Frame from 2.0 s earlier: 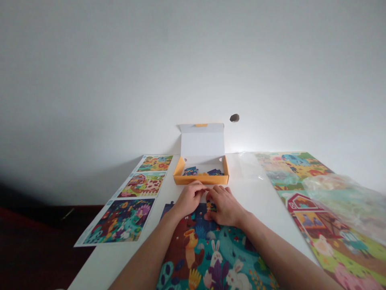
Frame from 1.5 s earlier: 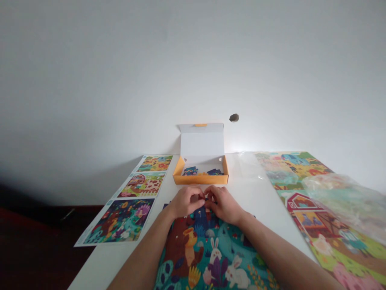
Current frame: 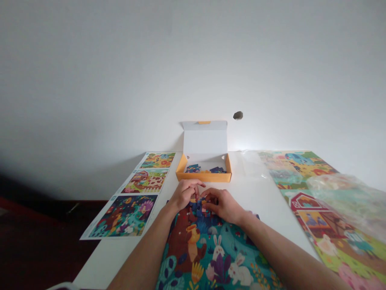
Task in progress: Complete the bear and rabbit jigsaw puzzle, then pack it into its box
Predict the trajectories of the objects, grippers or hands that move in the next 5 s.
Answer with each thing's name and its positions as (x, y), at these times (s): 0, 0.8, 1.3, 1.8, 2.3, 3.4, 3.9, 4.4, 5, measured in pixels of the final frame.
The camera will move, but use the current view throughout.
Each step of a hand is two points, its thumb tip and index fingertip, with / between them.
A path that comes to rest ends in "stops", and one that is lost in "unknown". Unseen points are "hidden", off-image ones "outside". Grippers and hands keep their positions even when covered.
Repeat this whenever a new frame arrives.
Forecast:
stack of dark blue puzzle pieces: (199, 199) (199, 199) (205, 191) (204, 191) (205, 191) (206, 192) (206, 191) (207, 189) (185, 171)
left hand: (195, 191)/(206, 188) (199, 193)/(211, 189) (209, 197)/(209, 194) (209, 192)/(207, 192) (210, 193)/(207, 193) (210, 193)/(210, 192) (211, 192)/(211, 190) (210, 189)/(210, 189) (184, 167)/(183, 172)
right hand: (204, 206)/(201, 200) (204, 207)/(201, 203) (212, 192)/(211, 187) (223, 216)/(221, 201) (222, 212)/(219, 199) (220, 209)/(218, 203) (223, 213)/(219, 210) (214, 195)/(215, 191) (203, 239)/(191, 207)

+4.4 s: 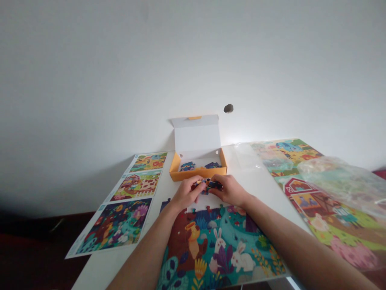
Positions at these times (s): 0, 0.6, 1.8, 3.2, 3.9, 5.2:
stack of dark blue puzzle pieces: (204, 185) (178, 170) (184, 181) (185, 185) (182, 195) (195, 183)
left hand: (206, 185)/(206, 186) (177, 165)/(177, 171) (187, 179)/(186, 184) (189, 179)/(190, 182) (187, 190)/(186, 196) (192, 186)/(191, 187)
right hand: (211, 191)/(212, 187) (204, 236)/(188, 205) (195, 205)/(199, 199) (189, 209)/(187, 201) (193, 204)/(195, 202) (194, 184)/(199, 176)

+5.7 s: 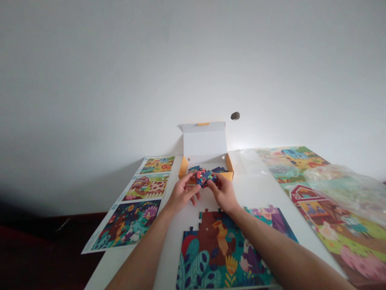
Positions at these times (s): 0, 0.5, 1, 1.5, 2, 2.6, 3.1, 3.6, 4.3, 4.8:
bear and rabbit jigsaw puzzle: (233, 242) (233, 242) (233, 242) (233, 242) (233, 242) (233, 242) (234, 246) (210, 224) stops
stack of dark blue puzzle pieces: (204, 177) (223, 165) (218, 167) stops
stack of teal and brown puzzle pieces: hidden hidden hidden hidden hidden (203, 209) (203, 200) (200, 188) (199, 192) (195, 193)
left hand: (200, 185)/(199, 174) (198, 185)/(199, 173) (201, 190)/(203, 183) (204, 201)/(206, 204) (202, 205)/(204, 208) (205, 215)/(205, 213) (203, 199)/(200, 202) (197, 188)/(196, 191) (200, 197)/(202, 192) (196, 189)/(195, 190)
right hand: (208, 181)/(208, 177) (224, 169)/(223, 167) (226, 169)/(228, 160) (222, 178)/(216, 171) (209, 213)/(206, 211) (209, 212)/(202, 205) (240, 233)/(226, 202) (207, 214)/(210, 195) (211, 202)/(208, 197) (212, 202)/(209, 198)

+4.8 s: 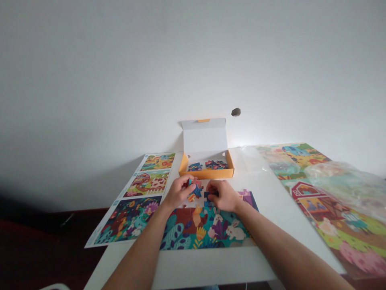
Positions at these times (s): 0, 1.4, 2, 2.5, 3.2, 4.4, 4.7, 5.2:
stack of teal and brown puzzle pieces: (195, 189) (199, 188) (198, 185) (203, 187) (195, 178) (192, 175) (200, 182) (200, 186)
left hand: (196, 186)/(195, 187) (200, 188)/(200, 184) (200, 185)/(199, 183) (205, 190)/(203, 184) (197, 179)/(194, 176) (197, 180)/(191, 177) (205, 189)/(202, 182) (205, 189)/(202, 188)
right hand: (212, 198)/(209, 195) (225, 214)/(221, 193) (215, 191)/(208, 187) (208, 185)/(209, 180) (207, 190)/(208, 173) (210, 191)/(209, 177) (208, 184)/(211, 175) (223, 180)/(228, 183)

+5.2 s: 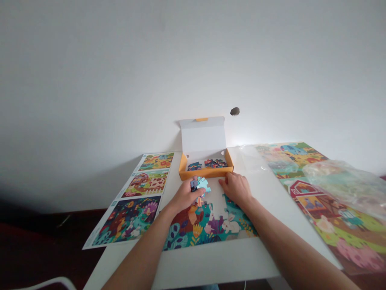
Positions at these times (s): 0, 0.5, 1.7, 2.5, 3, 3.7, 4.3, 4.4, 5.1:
stack of teal and brown puzzle pieces: (200, 185) (200, 186) (202, 185) (195, 172) (191, 172) (203, 181) (209, 175) (208, 174) (202, 175)
left hand: (205, 189)/(202, 187) (205, 190)/(202, 188) (208, 190)/(204, 186) (200, 179)/(196, 173) (195, 175)/(191, 171) (206, 186)/(205, 177) (204, 190)/(204, 173) (201, 184)/(200, 174) (201, 180)/(199, 171)
right hand: (223, 179)/(227, 182) (220, 178)/(228, 185) (223, 167)/(225, 181) (211, 180)/(210, 170) (206, 205)/(212, 192) (206, 181)/(208, 178) (215, 171)/(214, 175) (216, 170)/(215, 176) (208, 178)/(206, 181)

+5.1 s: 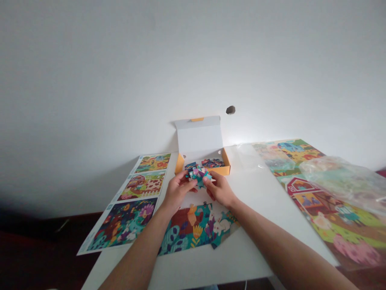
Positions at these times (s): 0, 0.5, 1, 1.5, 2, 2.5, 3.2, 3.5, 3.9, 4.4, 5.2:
bear and rabbit jigsaw puzzle: (201, 226) (201, 226) (201, 226) (201, 226) (201, 226) (201, 226) (201, 226) (201, 226) (201, 226) (201, 226) (195, 220)
stack of teal and brown puzzle pieces: (198, 175) (183, 165) (179, 162) (191, 166) stops
teal puzzle piece: hidden hidden hidden hidden hidden (194, 172) (194, 174) (195, 174) (183, 171) (190, 187) (191, 188)
left hand: (197, 180)/(196, 172) (183, 171)/(175, 165) (177, 166)/(171, 161) (182, 168)/(182, 164) (186, 174)/(188, 171) (188, 174)/(189, 175) (189, 175)/(194, 170) (191, 175)/(192, 174) (175, 167)/(174, 168) (190, 176)/(188, 170) (198, 192)/(196, 185)
right hand: (204, 178)/(203, 181) (206, 178)/(205, 181) (207, 179)/(205, 181) (206, 183)/(204, 182) (206, 186)/(202, 184) (205, 186)/(201, 185) (206, 188)/(200, 185) (205, 188)/(201, 186) (205, 207)/(196, 203) (218, 242)/(195, 207) (207, 208)/(200, 192)

